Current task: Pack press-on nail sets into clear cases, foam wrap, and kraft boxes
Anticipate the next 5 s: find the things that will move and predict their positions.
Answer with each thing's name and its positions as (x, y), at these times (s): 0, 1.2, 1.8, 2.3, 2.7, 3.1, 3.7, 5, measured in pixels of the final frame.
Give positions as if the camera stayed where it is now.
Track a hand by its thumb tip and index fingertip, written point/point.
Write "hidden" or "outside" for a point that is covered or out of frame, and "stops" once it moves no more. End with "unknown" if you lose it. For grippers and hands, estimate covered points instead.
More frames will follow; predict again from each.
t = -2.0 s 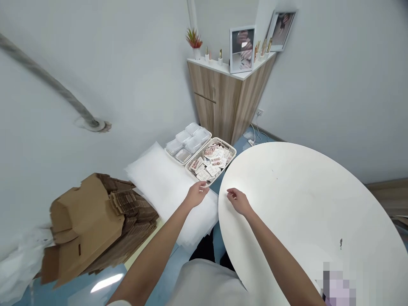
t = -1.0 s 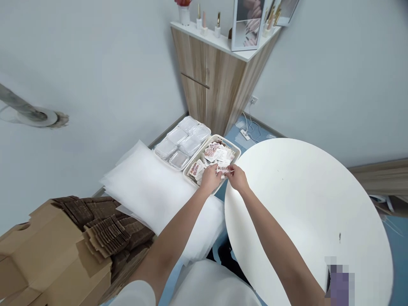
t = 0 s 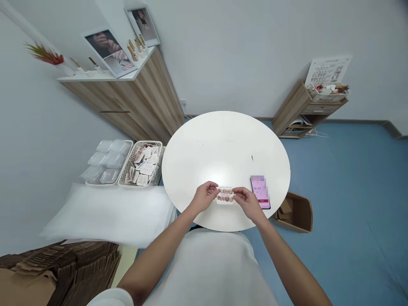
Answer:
white card of press-on nails: (225, 196) (220, 200) (221, 193) (226, 194) (224, 193) (202, 183) (174, 167) (172, 162)
left hand: (219, 191)/(219, 188) (216, 191)/(217, 193) (214, 189)/(214, 192) (219, 206)/(221, 182) (220, 203)/(220, 184) (197, 194)/(196, 177) (170, 174)/(171, 163) (168, 169)/(167, 159)
right hand: (234, 196)/(233, 192) (224, 189)/(220, 185) (223, 208)/(230, 183) (230, 206)/(232, 185) (232, 203)/(231, 182) (210, 192)/(208, 173) (180, 174)/(181, 161) (176, 167)/(180, 158)

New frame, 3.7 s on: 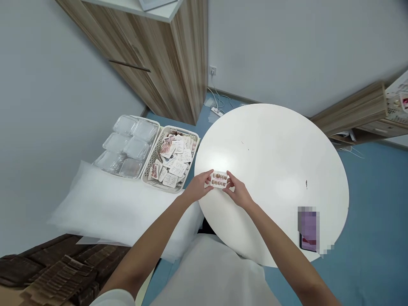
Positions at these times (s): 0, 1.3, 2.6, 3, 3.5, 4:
white card of press-on nails: (219, 179) (210, 166) stops
left hand: (213, 188)/(215, 171) (204, 172)/(203, 158) (189, 197)/(187, 186) (162, 207)/(156, 198) (131, 165)/(126, 157) (133, 161)/(127, 152)
right hand: (225, 190)/(227, 172) (215, 173)/(219, 161) (200, 179)/(199, 176) (180, 187)/(179, 183) (144, 160)/(143, 150) (144, 149)/(145, 144)

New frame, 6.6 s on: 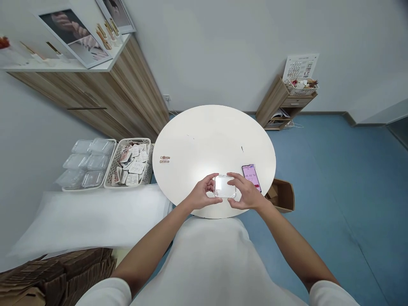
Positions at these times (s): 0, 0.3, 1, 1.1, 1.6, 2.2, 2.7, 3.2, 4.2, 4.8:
clear hinged plastic case: (224, 187) (225, 187) (230, 180) (230, 181) (223, 186) (225, 189) (225, 185) (223, 183) (218, 182) (218, 183)
left hand: (222, 201)/(220, 175) (224, 202)/(221, 176) (224, 192)/(222, 168) (222, 189)/(220, 169) (216, 185)/(216, 181) (218, 191)/(217, 187) (218, 187)/(216, 183) (215, 187)/(216, 181) (212, 187)/(213, 182) (210, 194)/(211, 187)
right hand: (231, 200)/(228, 186) (230, 199)/(227, 185) (232, 192)/(233, 177) (233, 194)/(233, 179) (233, 189)/(229, 178) (233, 165)/(225, 169) (236, 187)/(234, 182) (232, 184)/(231, 181) (226, 184)/(224, 181) (227, 191)/(226, 184)

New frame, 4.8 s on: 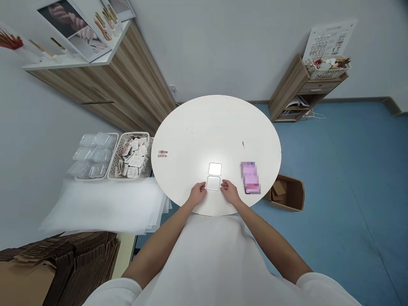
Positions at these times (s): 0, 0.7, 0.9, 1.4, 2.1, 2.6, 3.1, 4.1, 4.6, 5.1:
white card of press-on nails: (163, 154) (163, 154) (163, 154) (163, 154) (163, 155) (170, 159) (214, 183) stops
left hand: (205, 191)/(206, 184) (203, 193)/(205, 188) (195, 192)/(199, 187) (155, 160)/(157, 153) (157, 160)/(160, 151) (166, 166)/(167, 154) (208, 190)/(211, 176) (208, 190)/(211, 177) (208, 191)/(210, 176) (207, 193)/(205, 183)
right hand: (223, 189)/(222, 181) (223, 190)/(223, 182) (220, 188)/(223, 177) (173, 165)/(173, 156) (167, 160)/(168, 152) (175, 165)/(176, 151) (218, 191)/(220, 176) (218, 191)/(219, 180) (219, 191)/(219, 179) (222, 192)/(223, 180)

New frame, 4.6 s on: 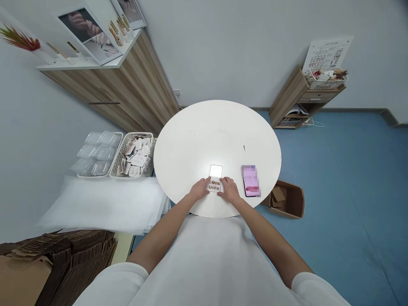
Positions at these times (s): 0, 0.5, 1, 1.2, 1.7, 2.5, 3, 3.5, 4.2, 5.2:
white card of press-on nails: (214, 185) (214, 185) (215, 185) (215, 187) (219, 192) (222, 186) (221, 187) (219, 184) (186, 179) (166, 151)
clear hinged plastic case: (215, 181) (215, 181) (215, 182) (215, 183) (220, 187) (222, 185) (221, 187) (219, 184) (186, 179) (166, 151)
left hand: (208, 192)/(210, 178) (207, 194)/(205, 184) (208, 187)/(209, 184) (210, 187)/(213, 186) (213, 190)/(212, 186) (213, 188)/(215, 183) (218, 193)/(213, 183) (217, 199)/(210, 173) (182, 188)/(183, 170) (164, 156)/(161, 147)
right hand: (219, 193)/(219, 181) (222, 194)/(224, 182) (225, 184)/(223, 179) (222, 185)/(219, 181) (228, 192)/(225, 182) (233, 186)/(229, 176) (229, 191)/(227, 186) (227, 187)/(225, 182) (190, 189)/(188, 176) (165, 157)/(168, 150)

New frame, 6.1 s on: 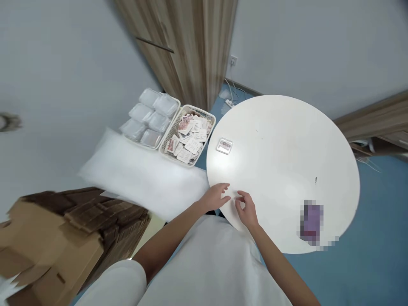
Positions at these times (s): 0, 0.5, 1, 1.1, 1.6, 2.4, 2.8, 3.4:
white foam wrap sheet: (145, 174) (145, 174) (145, 174) (145, 174) (144, 177) (120, 192) (126, 189) (165, 220)
left hand: (230, 197)/(231, 185) (222, 248)/(216, 226) (179, 221)/(174, 205) (177, 217)/(172, 199) (169, 213)/(166, 198) (144, 209)/(150, 201) (134, 214)/(145, 200) (130, 248)/(156, 222)
right hand: (238, 201)/(237, 192) (229, 225)/(224, 222) (186, 204)/(183, 193) (180, 198)/(178, 185) (173, 190)/(174, 192) (154, 201)/(158, 195) (168, 206)/(171, 194) (182, 214)/(171, 204)

